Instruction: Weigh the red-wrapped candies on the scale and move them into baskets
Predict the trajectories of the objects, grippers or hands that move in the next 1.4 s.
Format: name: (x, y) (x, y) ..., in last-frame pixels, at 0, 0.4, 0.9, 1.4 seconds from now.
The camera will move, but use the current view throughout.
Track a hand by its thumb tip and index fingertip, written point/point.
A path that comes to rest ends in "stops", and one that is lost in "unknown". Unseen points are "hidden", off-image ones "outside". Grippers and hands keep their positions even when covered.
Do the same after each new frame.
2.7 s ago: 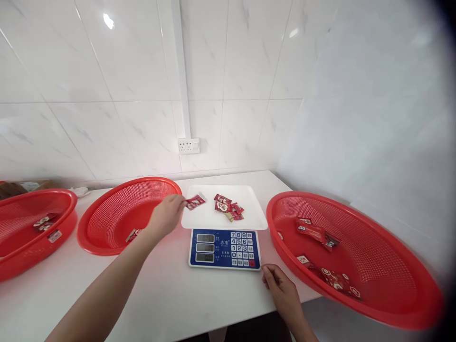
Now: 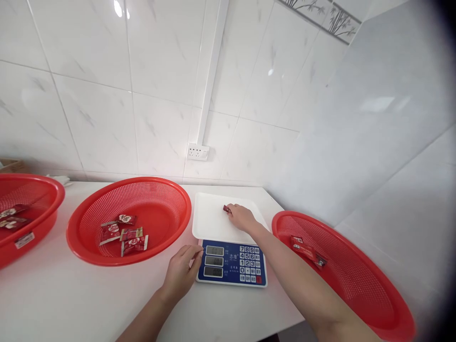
dark red candy packet: (227, 209) (232, 206) (152, 231) (152, 231)
small red candy: hidden hidden (246, 224) (228, 207)
right hand: (230, 213)/(227, 211) (236, 206)/(231, 200) (222, 202)/(219, 189) (227, 210)/(223, 201)

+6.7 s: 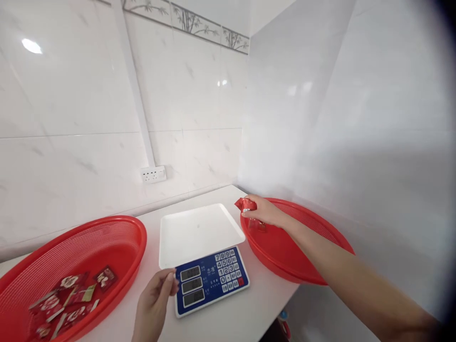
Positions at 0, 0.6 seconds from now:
left hand: (173, 273)/(174, 272) (183, 228)/(178, 223)
right hand: (238, 215)/(236, 205) (207, 228)/(208, 216)

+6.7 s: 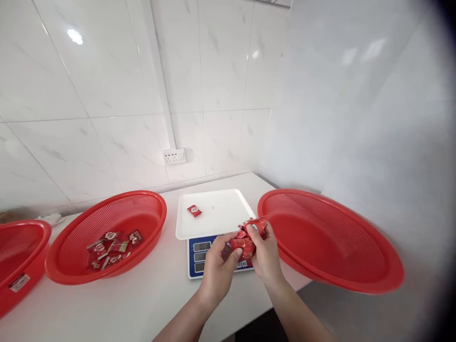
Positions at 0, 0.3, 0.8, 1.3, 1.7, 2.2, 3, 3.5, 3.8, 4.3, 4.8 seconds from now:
red patterned candy packet: (242, 248) (245, 251) (241, 251) (210, 212) stops
red and black candy: hidden hidden hidden hidden hidden (223, 251) (219, 241) (224, 217) stops
large orange-red candy packet: (258, 228) (257, 227) (271, 226) (254, 242) (244, 250) (244, 260) (249, 258) (261, 263) (257, 263) (253, 267) (240, 265)
left hand: (241, 246)/(238, 234) (242, 251)/(239, 239) (223, 253)/(228, 243) (233, 256)/(229, 235) (246, 272)/(239, 242) (220, 244)/(218, 252) (221, 239)/(217, 240) (213, 209)/(211, 213) (216, 221)/(214, 222) (235, 244)/(238, 245) (240, 255)/(237, 255)
right hand: (248, 225)/(253, 226) (253, 223)/(254, 226) (268, 219)/(270, 222) (249, 241)/(250, 233) (238, 250)/(238, 244) (242, 245)/(235, 246) (247, 243)/(239, 245) (259, 247)/(248, 248) (256, 248)/(246, 249) (252, 252)/(242, 250) (225, 275)/(232, 260)

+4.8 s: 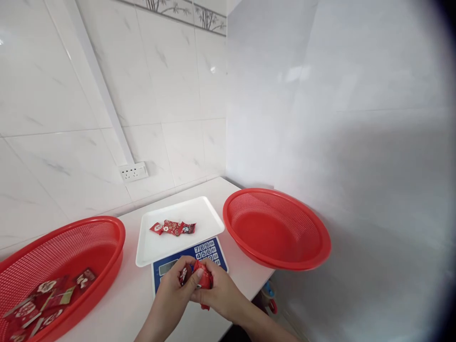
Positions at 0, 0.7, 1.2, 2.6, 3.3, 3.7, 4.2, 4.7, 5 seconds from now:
large orange-red candy packet: (204, 278) (192, 279) (189, 269) (185, 219) stops
small orange-red candy: hidden hidden hidden (213, 259) (211, 258) (208, 262) (193, 280) (180, 240) (180, 240)
red candy with white label: hidden hidden hidden (220, 279) (217, 279) (210, 286) (192, 317) (176, 314) (188, 323)
small red and white candy: hidden hidden hidden hidden hidden hidden (170, 318) (150, 322) (165, 334)
left hand: (201, 268)/(201, 268) (179, 260)/(180, 268) (172, 256)/(176, 260) (165, 236)/(175, 222) (167, 245)/(171, 238) (188, 301)/(191, 305) (187, 300)/(190, 306) (169, 305)/(172, 313) (184, 317)/(182, 325)
right hand: (185, 296)/(195, 276) (192, 269)/(187, 265) (189, 269)/(189, 263) (212, 259)/(210, 251) (209, 259)/(209, 251) (207, 259)/(203, 257) (188, 286)/(188, 279) (180, 250)/(181, 234) (196, 315)/(188, 300)

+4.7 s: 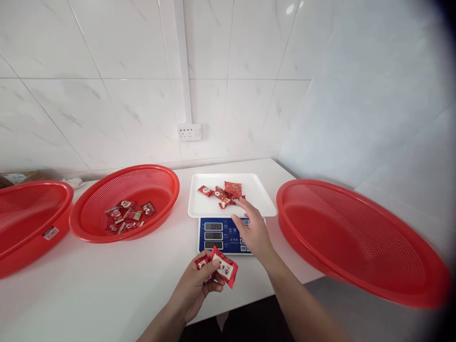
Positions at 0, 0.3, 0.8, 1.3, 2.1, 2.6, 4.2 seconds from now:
red plastic basket with sticker: (31, 222) (31, 222) (31, 222) (31, 222) (31, 222) (31, 222) (42, 300)
red candy with white label: (224, 267) (233, 279) (241, 280) (274, 278) (258, 293) (264, 289) (261, 295)
small red and white candy: (202, 262) (212, 276) (223, 285) (225, 274) (243, 297) (247, 292) (244, 298)
left hand: (220, 257)/(218, 264) (231, 273)/(226, 276) (243, 281)/(236, 283) (234, 260)/(243, 267) (235, 282)/(240, 257) (172, 236)/(167, 220) (92, 216)/(102, 207)
right hand: (233, 216)/(234, 202) (244, 277)/(233, 260) (244, 282)/(234, 281) (260, 284)/(261, 281) (244, 301)/(242, 295) (247, 294)/(243, 290) (244, 301)/(240, 296)

